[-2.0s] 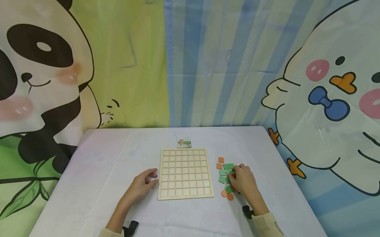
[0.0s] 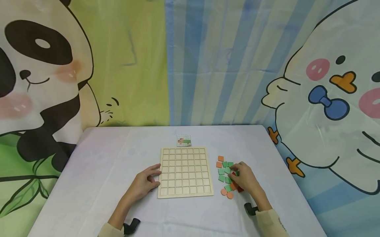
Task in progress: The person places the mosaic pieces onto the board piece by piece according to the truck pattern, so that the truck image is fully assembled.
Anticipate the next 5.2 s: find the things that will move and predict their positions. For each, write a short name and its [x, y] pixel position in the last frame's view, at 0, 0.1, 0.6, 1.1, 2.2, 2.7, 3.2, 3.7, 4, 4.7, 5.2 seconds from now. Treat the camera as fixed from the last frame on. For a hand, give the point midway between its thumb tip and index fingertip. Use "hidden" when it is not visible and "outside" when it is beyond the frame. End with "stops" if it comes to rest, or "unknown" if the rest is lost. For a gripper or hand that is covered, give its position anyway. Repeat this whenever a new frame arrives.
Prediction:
green square tile: [227, 170] [227, 170] [228, 170] [228, 169] [219, 169] [215, 169] [212, 169] [209, 168] [207, 168] stops
right hand: [229, 173] [229, 173] [229, 173] [229, 172] [220, 171] [216, 172] [213, 171] [209, 169] [208, 170] stops

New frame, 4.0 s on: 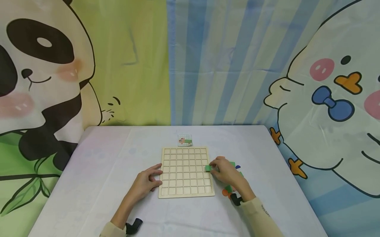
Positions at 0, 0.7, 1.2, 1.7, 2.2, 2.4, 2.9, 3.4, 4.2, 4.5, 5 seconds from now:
right hand: [209, 170] [207, 170] [207, 169] [206, 169] [210, 167] [215, 165] [226, 164] [231, 166] stops

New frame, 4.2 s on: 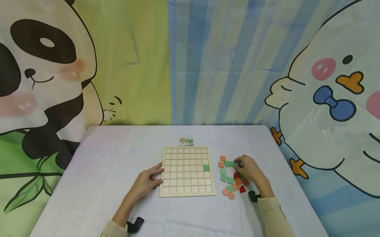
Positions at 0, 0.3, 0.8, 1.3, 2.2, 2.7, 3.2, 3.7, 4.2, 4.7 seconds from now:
green square tile: [233, 164] [234, 164] [233, 164] [233, 164] [223, 168] [218, 169] [213, 173] [209, 173] stops
right hand: [233, 167] [234, 167] [234, 167] [234, 167] [224, 170] [218, 173] [213, 175] [210, 176] stops

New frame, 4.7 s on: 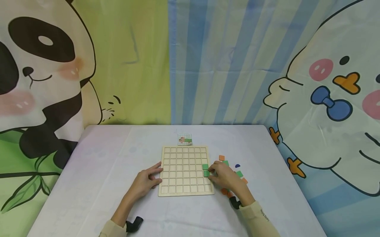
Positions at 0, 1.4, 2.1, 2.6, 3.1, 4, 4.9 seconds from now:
right hand: [207, 177] [216, 172] [226, 166] stops

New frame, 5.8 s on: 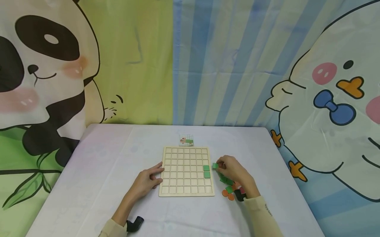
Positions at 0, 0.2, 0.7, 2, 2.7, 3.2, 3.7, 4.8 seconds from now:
green square tile: [215, 166] [213, 166] [208, 168] [202, 168] stops
right hand: [215, 169] [213, 169] [210, 170] [202, 171] [200, 170] [200, 171] [203, 169] [223, 174]

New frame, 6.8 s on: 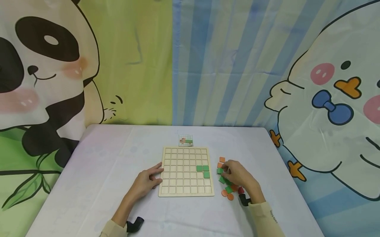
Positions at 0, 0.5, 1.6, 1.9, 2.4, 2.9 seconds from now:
green square tile: [220, 171] [215, 172] [205, 174] [202, 174] stops
right hand: [221, 174] [215, 175] [205, 177] [202, 176] stops

